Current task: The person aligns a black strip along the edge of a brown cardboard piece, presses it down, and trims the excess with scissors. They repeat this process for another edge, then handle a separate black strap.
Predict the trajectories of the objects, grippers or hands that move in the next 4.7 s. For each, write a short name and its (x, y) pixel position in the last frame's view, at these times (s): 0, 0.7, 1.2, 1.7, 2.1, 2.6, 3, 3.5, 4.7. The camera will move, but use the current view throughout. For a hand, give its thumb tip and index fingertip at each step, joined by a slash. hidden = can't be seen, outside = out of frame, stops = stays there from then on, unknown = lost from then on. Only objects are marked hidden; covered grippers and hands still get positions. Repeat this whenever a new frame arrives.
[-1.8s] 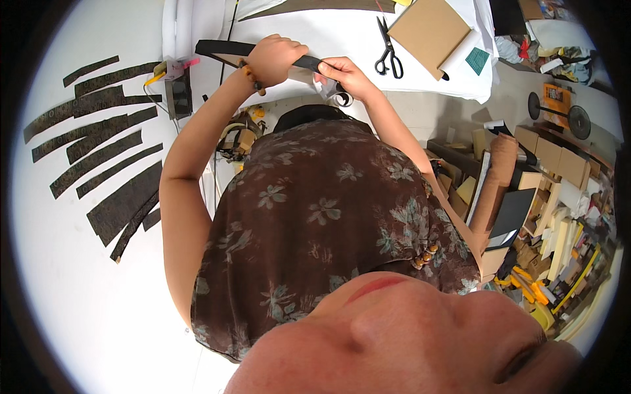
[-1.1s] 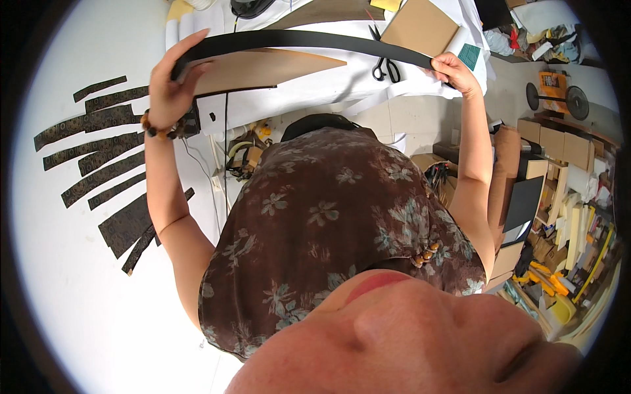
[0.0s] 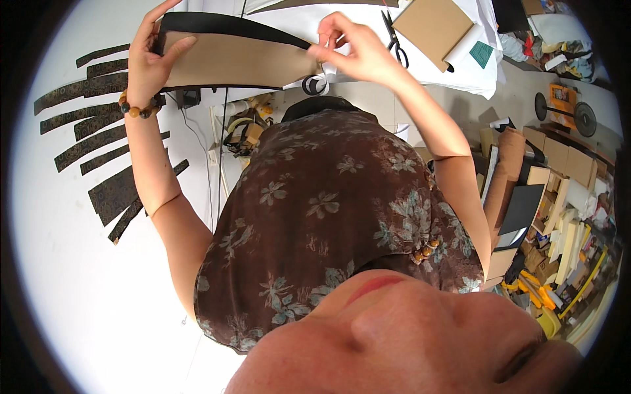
brown cardboard piece with black edging: (235, 62) (260, 50) (288, 47) (293, 54) (285, 54) (293, 46) (303, 45) (312, 48) (308, 46)
black adhesive strip: (242, 27) (296, 20) (308, 26) (312, 39) (310, 34) (304, 40) stops
white backing paper strip: (325, 75) (387, 70) (406, 86) (393, 85) (391, 89) (369, 72) (367, 73) (367, 70) (359, 72)
left hand: (185, 40)/(177, 6) (214, 34)/(201, 1) (242, 34)/(236, 8) (253, 38)/(255, 23) (244, 34)/(245, 25) (249, 43)/(248, 37) (260, 40)/(261, 28) (286, 39)/(298, 31) (278, 39)/(288, 32)
right hand: (314, 52)/(325, 41) (376, 42)/(380, 50) (389, 48)/(380, 48) (379, 59)/(383, 67) (385, 60)/(388, 70) (372, 48)/(373, 53) (369, 48)/(368, 55) (360, 45)/(360, 47) (342, 53)/(351, 51)

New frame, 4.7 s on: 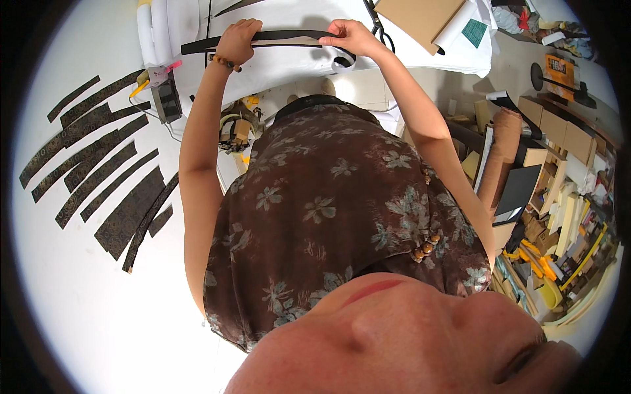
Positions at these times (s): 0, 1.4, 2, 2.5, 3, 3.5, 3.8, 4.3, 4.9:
brown cardboard piece with black edging: (281, 41) (277, 44) (276, 44) (276, 42) (272, 40) (268, 44) (259, 41) stops
black adhesive strip: (281, 34) (276, 37) (275, 36) (275, 34) (271, 29) (268, 33) (260, 30) stops
left hand: (247, 38)/(257, 30) (245, 41)/(256, 32) (246, 38)/(256, 30) (246, 38)/(256, 30) (250, 36)/(260, 27) (254, 38)/(260, 27) (214, 45)/(192, 29) (253, 49)/(225, 27) (330, 55)/(322, 25)
right hand: (320, 44)/(329, 40) (327, 39)/(327, 44) (328, 41)/(330, 46) (329, 37)/(331, 44) (332, 29)/(335, 40) stops

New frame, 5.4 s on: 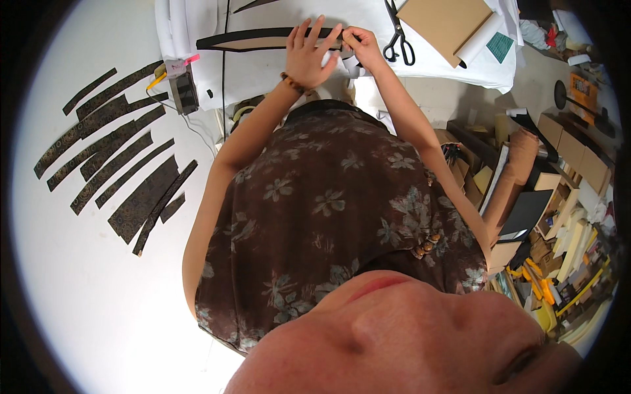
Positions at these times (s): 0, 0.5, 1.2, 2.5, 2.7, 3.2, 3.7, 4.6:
brown cardboard piece with black edging: (268, 42) (260, 45) (252, 47) (275, 44) (273, 45) (272, 45) (284, 43) (251, 47)
black adhesive strip: (271, 33) (263, 36) (256, 36) (275, 34) (273, 34) (273, 35) (292, 30) (255, 36)
left hand: (335, 50)/(339, 30) (327, 38)/(332, 30) (331, 36)/(323, 36) (219, 42)/(212, 47) (216, 43)/(212, 48) (231, 40)/(210, 47) (293, 34)/(266, 35) (325, 41)/(312, 30)

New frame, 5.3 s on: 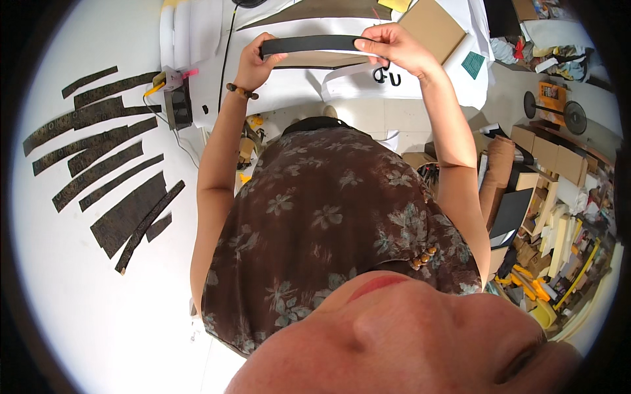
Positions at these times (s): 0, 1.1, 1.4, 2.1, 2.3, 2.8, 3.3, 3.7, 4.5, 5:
brown cardboard piece with black edging: (315, 59) (314, 51) (315, 52) (312, 52) (313, 54) (314, 54) (309, 55) (305, 55) (307, 59) (303, 55)
black adhesive strip: (314, 42) (320, 31) (325, 24) (320, 22) (319, 30) (289, 51) (299, 35) (281, 41) (300, 23) (301, 30)
white backing paper strip: (350, 71) (336, 60) (321, 64) (336, 67) (361, 30) (335, 28) (404, 37) (460, 134) hidden hidden
left hand: (285, 53)/(279, 49) (289, 48)/(286, 17) (292, 45)/(287, 18) (290, 40)/(291, 16) (290, 44)/(291, 18) (272, 46)/(288, 18) (288, 44)/(288, 19) (292, 43)/(293, 20) (286, 48)/(278, 20) (258, 48)/(259, 29)
right hand: (355, 43)/(364, 55) (380, 28)/(381, 34) (377, 30)/(375, 30) (362, 38)/(363, 29) (362, 41)/(362, 31) (383, 22)/(381, 24) (474, 53)/(470, 52) (463, 138)/(471, 131) (317, 11)/outside (346, 29)/(353, 24)

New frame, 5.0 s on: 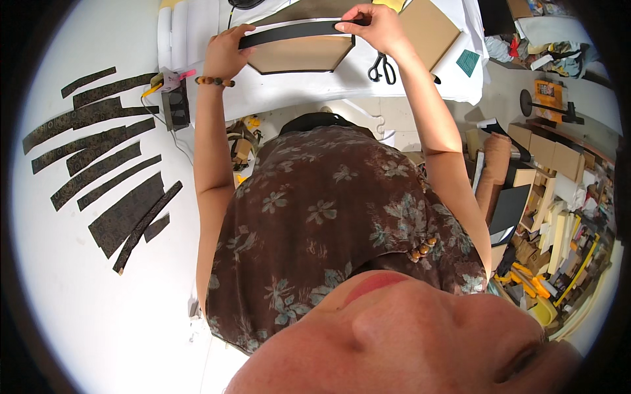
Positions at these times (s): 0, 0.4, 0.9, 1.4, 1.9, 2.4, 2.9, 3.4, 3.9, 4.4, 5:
brown cardboard piece with black edging: (298, 54) (298, 56) (300, 59) (300, 58) (297, 60) (296, 59) (288, 58) (295, 56) (280, 56) (266, 48) (259, 49)
black adhesive strip: (296, 30) (297, 33) (298, 41) (297, 41) (295, 43) (293, 44) (287, 43) (293, 42) (282, 44) (269, 40) (260, 43)
left hand: (254, 48)/(254, 29) (253, 52)/(248, 45) (252, 54)/(246, 52) (252, 54)/(246, 52) (253, 55)/(247, 51) (251, 56)/(246, 54) (244, 60)/(227, 40) (276, 63)/(250, 37) (345, 69)/(332, 36) (330, 68)/(327, 42) (323, 63)/(313, 45)
right hand: (339, 28)/(346, 23) (351, 30)/(364, 36) (358, 40)/(366, 48) (358, 41)/(366, 51) (358, 43)/(364, 53) (360, 39)/(362, 49) (349, 39)/(352, 49) (350, 42)/(351, 52) (350, 42)/(348, 52) (327, 52)/(325, 57) (329, 35)/(328, 50)

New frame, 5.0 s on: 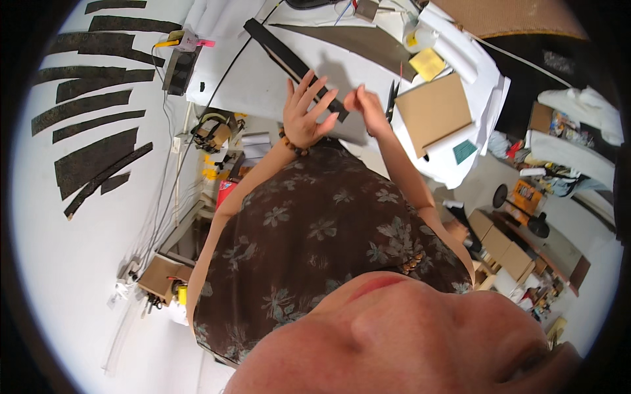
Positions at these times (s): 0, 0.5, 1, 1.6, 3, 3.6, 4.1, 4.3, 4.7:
brown cardboard piece with black edging: (286, 67) (289, 66) (281, 67) (269, 72) (270, 76) (268, 101) (272, 99) (276, 109) (276, 83)
black adhesive strip: (291, 61) (287, 62) (290, 61) (280, 64) (270, 76) (270, 109) (274, 108) (277, 114) (278, 93)
clothes iron: (311, 3) outside outside (277, 12) (288, 9) (256, 92) (259, 105) (257, 120) (285, 76)
left hand: (336, 111)/(337, 90) (327, 112)/(327, 92) (315, 108)/(321, 94) (309, 108)/(315, 95) (278, 102)/(269, 96) (271, 101)/(269, 100) (277, 100)/(272, 98) (278, 100)/(273, 97) (281, 95)/(276, 93)
right hand: (356, 81)/(347, 94) outside outside (220, 20)/outside (238, 6)/outside (241, 81)/(241, 55) (244, 92)/(250, 64) (250, 104)/(256, 74) (249, 65)/(257, 36)

